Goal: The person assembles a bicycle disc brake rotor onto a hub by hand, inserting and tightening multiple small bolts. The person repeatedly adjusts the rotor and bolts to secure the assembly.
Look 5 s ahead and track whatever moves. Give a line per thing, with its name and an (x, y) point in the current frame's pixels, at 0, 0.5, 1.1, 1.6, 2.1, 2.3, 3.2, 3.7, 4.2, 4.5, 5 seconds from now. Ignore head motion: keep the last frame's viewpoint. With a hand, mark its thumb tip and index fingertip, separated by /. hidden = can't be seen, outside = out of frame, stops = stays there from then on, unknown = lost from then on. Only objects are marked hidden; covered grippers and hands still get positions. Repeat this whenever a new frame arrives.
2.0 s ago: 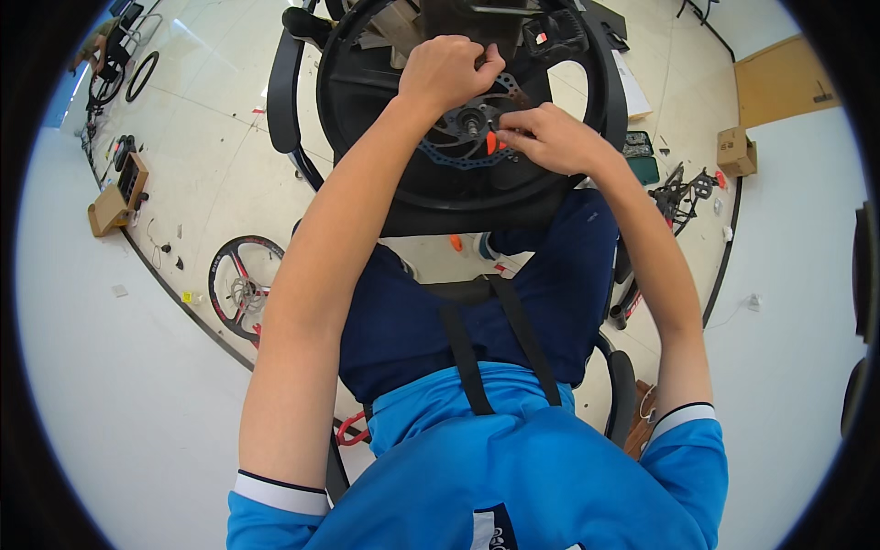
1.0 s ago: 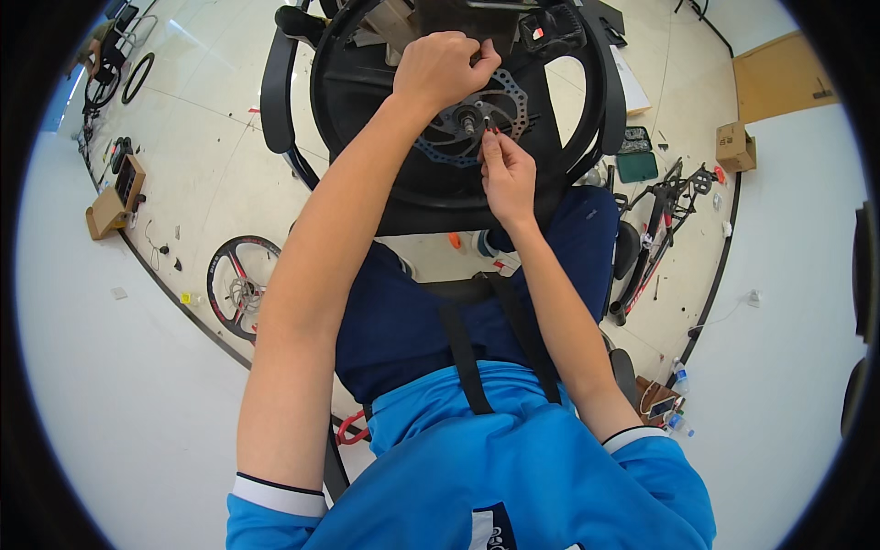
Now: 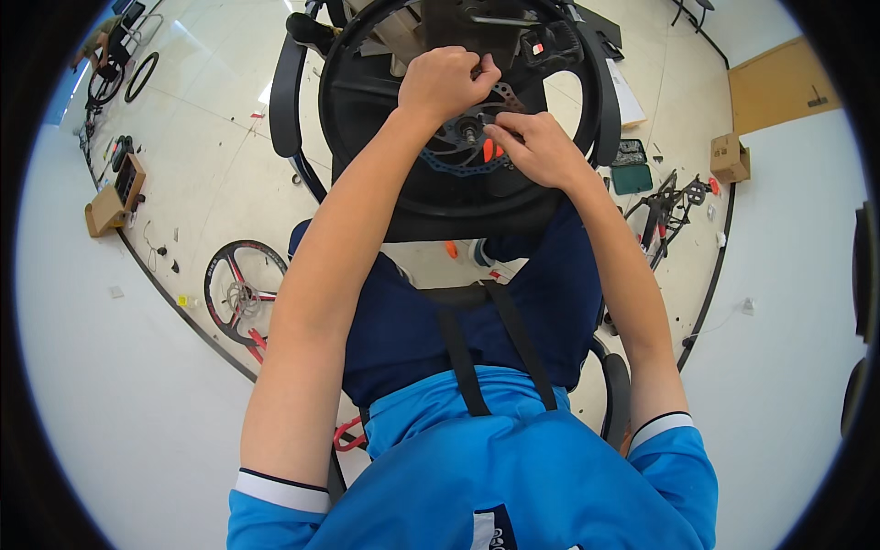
black L-shaped hex key: (487, 124) (486, 121) (482, 124) (479, 129) hidden hidden (443, 262) (464, 248) (474, 255) (475, 253) (501, 232)
left hand: (488, 62)/(466, 75) (487, 63)/(464, 77) (488, 63)/(466, 76) (465, 50)/(449, 69) (444, 243)/(451, 243) (440, 258)/(448, 253) (433, 267)/(447, 266) (439, 249)/(459, 255) (457, 255)/(475, 264) (453, 260)/(467, 260) (474, 248)/(478, 230)
right hand: (490, 130)/(503, 138) (493, 126)/(506, 128) (477, 131)/(477, 157) (475, 140)/(473, 167) (474, 234)/(480, 250) (448, 266)/(450, 267) (440, 286)/(449, 279) (454, 264)/(460, 259) (462, 269)/(464, 269) (459, 269)/(464, 270) (473, 244)/(472, 237)

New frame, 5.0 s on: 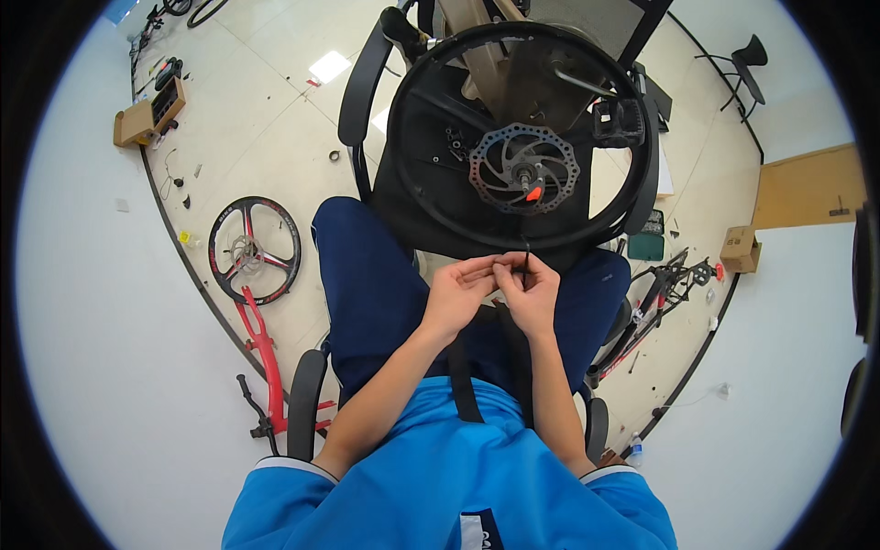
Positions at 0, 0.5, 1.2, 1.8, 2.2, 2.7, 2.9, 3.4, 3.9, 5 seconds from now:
black L-shaped hex key: (525, 264) (551, 214) (553, 167) (545, 168) (560, 175) (553, 236) (544, 248) (537, 246) (531, 251) (527, 253)
small rotor bolt: hidden (520, 204) (523, 159) (528, 157) (524, 157) (520, 156) (511, 155) (517, 154) (517, 156) (523, 162)
left hand: (497, 271)/(504, 257) (516, 211)/(517, 191) (516, 166)/(518, 158) (518, 166)/(523, 155) (518, 163)/(519, 155) (515, 159)/(511, 156) (508, 157)/(504, 156) (511, 158)/(513, 150) (515, 160)/(514, 151) (520, 158)/(520, 148)
right hand: (497, 268)/(498, 261) (528, 220)/(527, 210) (531, 167)/(535, 164) (530, 164)/(531, 163) (545, 175)/(542, 177) (541, 238)/(536, 237) (532, 248)/(528, 248) (526, 249)/(522, 247) (518, 252)/(515, 253) (515, 254)/(514, 254)

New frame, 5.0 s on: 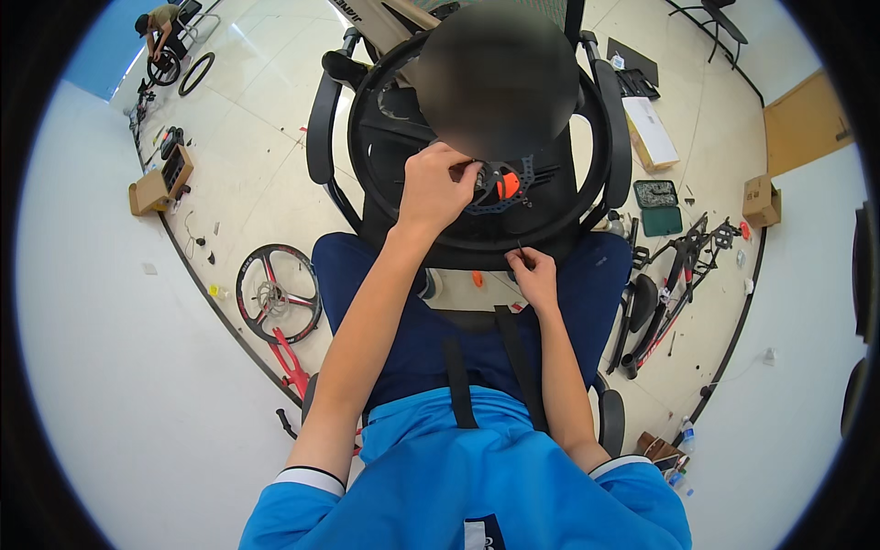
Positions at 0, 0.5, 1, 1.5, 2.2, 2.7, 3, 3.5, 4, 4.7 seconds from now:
black L-shaped hex key: (523, 253) (522, 253) (522, 253) (539, 191) (512, 160) (488, 175) (493, 177) (500, 181) (498, 193) (501, 155)
right hand: (511, 256)/(511, 257) (511, 256)/(511, 257) (512, 255)/(511, 259) (540, 194)/(526, 201) (502, 158)/(498, 154) (477, 178)/(478, 165) (478, 188)/(468, 172) (483, 176)/(488, 160) (482, 183)/(472, 165) (496, 168)/(499, 154)

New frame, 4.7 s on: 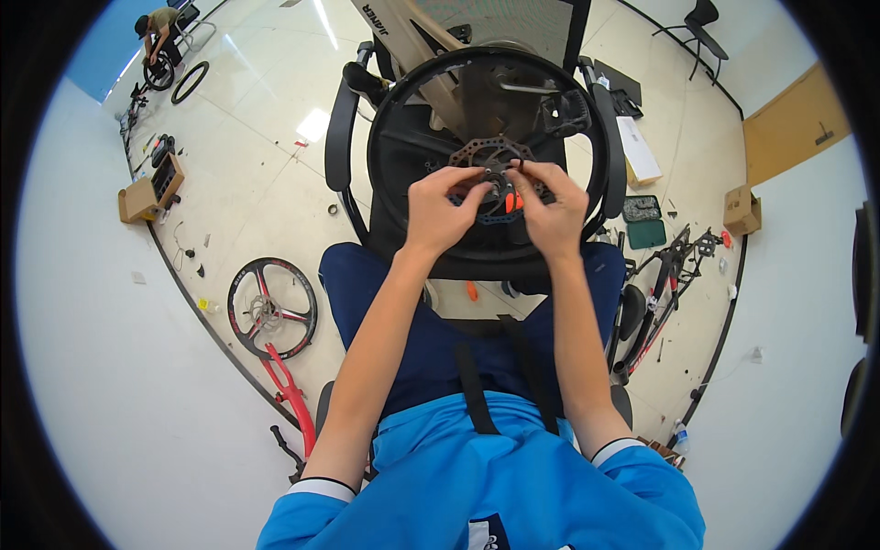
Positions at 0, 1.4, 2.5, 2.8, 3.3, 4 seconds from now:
black L-shaped hex key: (517, 168) (508, 204) (540, 272) (539, 270) (519, 269) (483, 257)
small rotor bolt: hidden hidden hidden hidden (484, 275) (471, 239)
left hand: (482, 186)/(480, 171) (482, 181)/(483, 177) (523, 231)/(528, 220) (530, 233)/(529, 226) (480, 275)/(485, 275) (465, 236)/(470, 234)
right hand: (511, 180)/(515, 167) (504, 210)/(516, 211) (533, 288)/(537, 297) (534, 283)/(537, 292) (519, 288)/(518, 292) (482, 273)/(485, 280)

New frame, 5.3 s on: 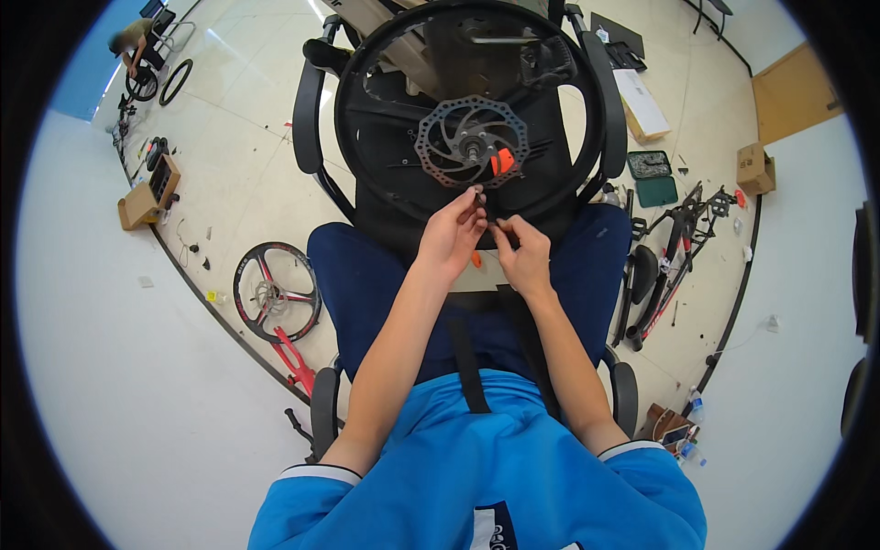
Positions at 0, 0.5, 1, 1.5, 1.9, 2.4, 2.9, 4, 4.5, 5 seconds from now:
black L-shaped hex key: (492, 219) (501, 192) (502, 181) (502, 173) (495, 189) (473, 196) (471, 199) hidden hidden (538, 191)
small rotor bolt: (480, 191) (479, 167) (480, 168) (478, 166) (478, 165) (479, 162) stops
left hand: (468, 190)/(478, 189) (474, 165)/(477, 167) (474, 164)/(476, 166) (473, 163)/(480, 167) (475, 159)/(479, 165) (478, 160)/(480, 169) (479, 159)/(481, 168) (482, 156)/(484, 164) (482, 158)/(483, 166) (480, 154)/(477, 166)
right hand: (494, 229)/(503, 230) (511, 199)/(518, 195) (519, 189)/(524, 180) (521, 178)/(526, 166) (506, 197)/(511, 192) (471, 204)/(468, 208) (472, 208)/(471, 213) (382, 544)/(395, 534) (494, 242)/(508, 247) (513, 179)/(514, 177)

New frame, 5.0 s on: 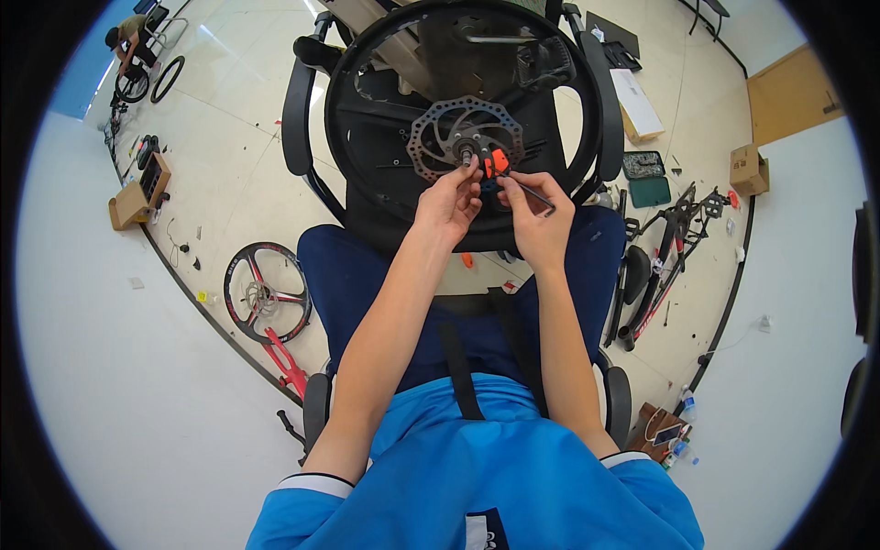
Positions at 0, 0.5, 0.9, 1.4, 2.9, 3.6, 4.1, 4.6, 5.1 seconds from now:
black L-shaped hex key: (532, 194) (501, 192) (491, 188) (494, 195) (488, 189) (491, 194) (495, 200) (482, 194) (487, 186)
right hand: (506, 182)/(508, 179) (489, 182)/(494, 175) (483, 183)/(490, 179) (478, 181)/(490, 186) (475, 181)/(486, 181) (478, 184)/(482, 173) (481, 188)/(480, 171) (479, 186)/(482, 176) (481, 179)/(487, 172)

